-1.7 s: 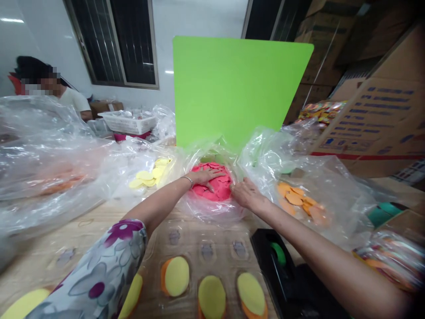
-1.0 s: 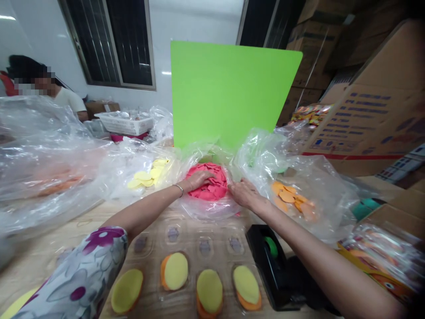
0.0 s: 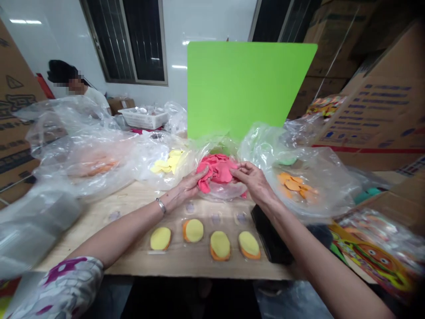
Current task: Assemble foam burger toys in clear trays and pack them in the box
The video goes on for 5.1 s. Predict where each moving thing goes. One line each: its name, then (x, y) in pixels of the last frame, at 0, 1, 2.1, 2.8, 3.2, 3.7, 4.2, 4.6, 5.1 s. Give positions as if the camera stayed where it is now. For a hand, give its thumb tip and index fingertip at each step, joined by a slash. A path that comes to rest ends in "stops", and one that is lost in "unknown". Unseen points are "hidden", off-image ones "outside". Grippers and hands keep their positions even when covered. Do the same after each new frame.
bunch of red foam slices: (216, 170) hidden (189, 238) (178, 244) (181, 246) (183, 251) stops
red foam slice: hidden hidden (212, 223) (219, 241) (216, 239) (218, 239) (221, 240) (217, 243) (218, 243)
right hand: (231, 169)/(236, 169) (259, 258)/(248, 252) (214, 220)/(218, 215) (223, 236)/(222, 231) (213, 246)/(208, 243) (217, 249)/(212, 250) (223, 251)/(214, 249) (220, 249)/(210, 241) (218, 251)/(211, 244)

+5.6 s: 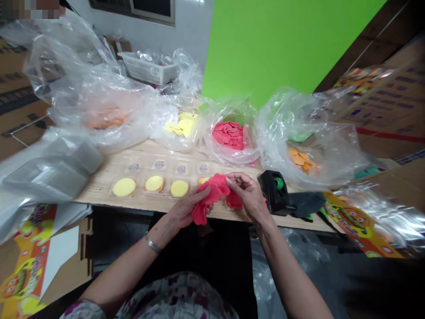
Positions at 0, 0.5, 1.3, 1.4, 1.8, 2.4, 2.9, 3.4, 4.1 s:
bunch of red foam slices: (207, 198) (175, 200) (183, 201) (184, 198) (173, 205) (144, 205) (148, 201) hidden hidden
red foam slice: (220, 184) (207, 185) (204, 186) (206, 186) stops
red foam slice: hidden hidden hidden hidden (188, 180) (178, 188) (176, 188) (179, 186) (179, 186)
left hand: (210, 188)/(213, 190) (180, 187)/(183, 188) (186, 186)/(190, 189) (184, 183)/(189, 187) (174, 180)/(181, 180) (140, 184)/(146, 182) (144, 180)/(147, 179) (112, 180)/(116, 178) (151, 196)/(155, 189)
right hand: (228, 181)/(227, 177) (211, 180)/(211, 179) (209, 189)/(200, 187) (208, 184)/(202, 183) (188, 177)/(190, 178) (176, 185)/(177, 179) (172, 185)/(176, 189) (151, 173)/(160, 175) (155, 182)/(156, 184)

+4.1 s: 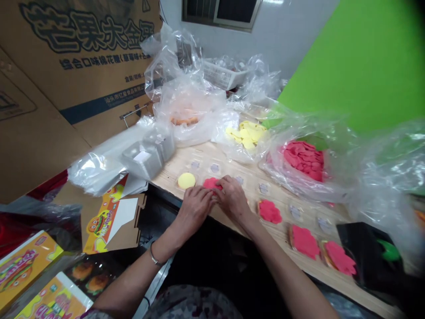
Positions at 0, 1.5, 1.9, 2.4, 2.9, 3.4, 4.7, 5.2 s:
red foam slice: hidden (303, 162) (269, 156) (182, 177) (183, 179) stops
left hand: (215, 202)/(217, 196) (209, 198)/(213, 189) (186, 193)/(188, 186) (174, 194)/(175, 185) (182, 187)/(186, 178) (183, 183)/(187, 179) (263, 170)/(267, 164) (377, 152)/(388, 149)
right hand: (214, 187)/(214, 189) (304, 161)/(300, 160) (276, 155)/(275, 149) (188, 186)/(180, 183) (188, 186)/(181, 179) (189, 186)/(184, 185) unknown

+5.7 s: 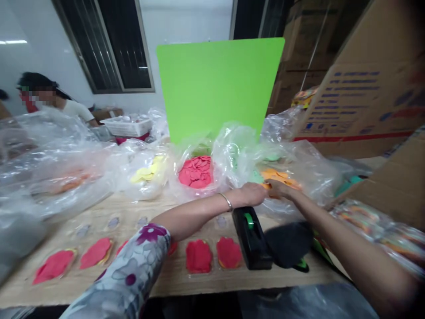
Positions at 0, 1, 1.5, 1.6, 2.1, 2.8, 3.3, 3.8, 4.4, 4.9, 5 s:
bunch of green foam lettuce: hidden hidden hidden hidden hidden hidden (243, 174) (248, 165) (201, 202) (177, 232) (177, 235)
clear bag of green foam pieces: (240, 158) (238, 162) (237, 166) (236, 161) (239, 165) (242, 167) (240, 167) (240, 161) stops
clear bag of orange foam buns: (282, 181) (294, 182) stops
left hand: (259, 194)/(261, 198) (236, 171)/(242, 170) (228, 174)/(227, 169) (235, 175)/(234, 170) (238, 177)/(236, 173) (244, 179)/(253, 168) (248, 173)/(254, 169) (250, 158)/(251, 160) (197, 198)/(204, 192) (168, 230)/(177, 218) (168, 234)/(176, 221)
right hand: (258, 185)/(258, 184) (258, 166)/(253, 164) (258, 169)/(259, 169) (247, 169)/(249, 164) (263, 166)/(263, 164) (264, 175)/(265, 178) (265, 180)/(265, 179) (266, 163)/(262, 160) (206, 203)/(209, 201) (235, 240)/(240, 239) (235, 247)/(232, 248)

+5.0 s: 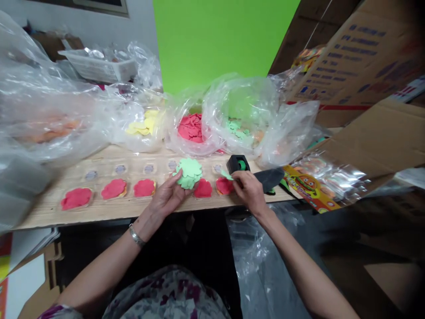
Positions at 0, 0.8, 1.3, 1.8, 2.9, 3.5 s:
bunch of green foam lettuce: (189, 173) (197, 180) (165, 184) (172, 186) (130, 187) (112, 205)
green foam lettuce piece: (227, 175) (222, 184) stops
left hand: (182, 172)/(187, 163) (188, 174)/(197, 169) (158, 182)/(165, 173) (159, 180)/(171, 174) (113, 186)/(124, 181) (91, 202)/(105, 194)
right hand: (233, 180)/(231, 181) (201, 174)/(206, 169) (204, 191)/(199, 192) (188, 182)/(189, 172) (173, 176)/(177, 174) (142, 172)/(148, 170)

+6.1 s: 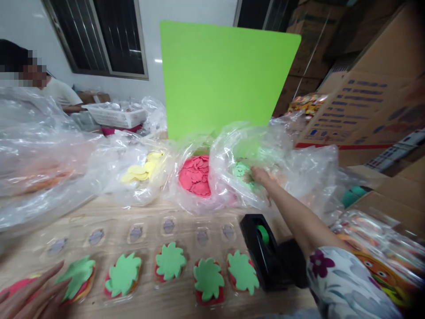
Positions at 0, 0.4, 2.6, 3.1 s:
green foam lettuce piece: (247, 175) (248, 165) hidden hidden
clear bag of orange foam buns: (309, 182) (309, 182) (288, 187) (280, 188)
right hand: (248, 168)/(250, 166) (257, 167)/(255, 159) unknown

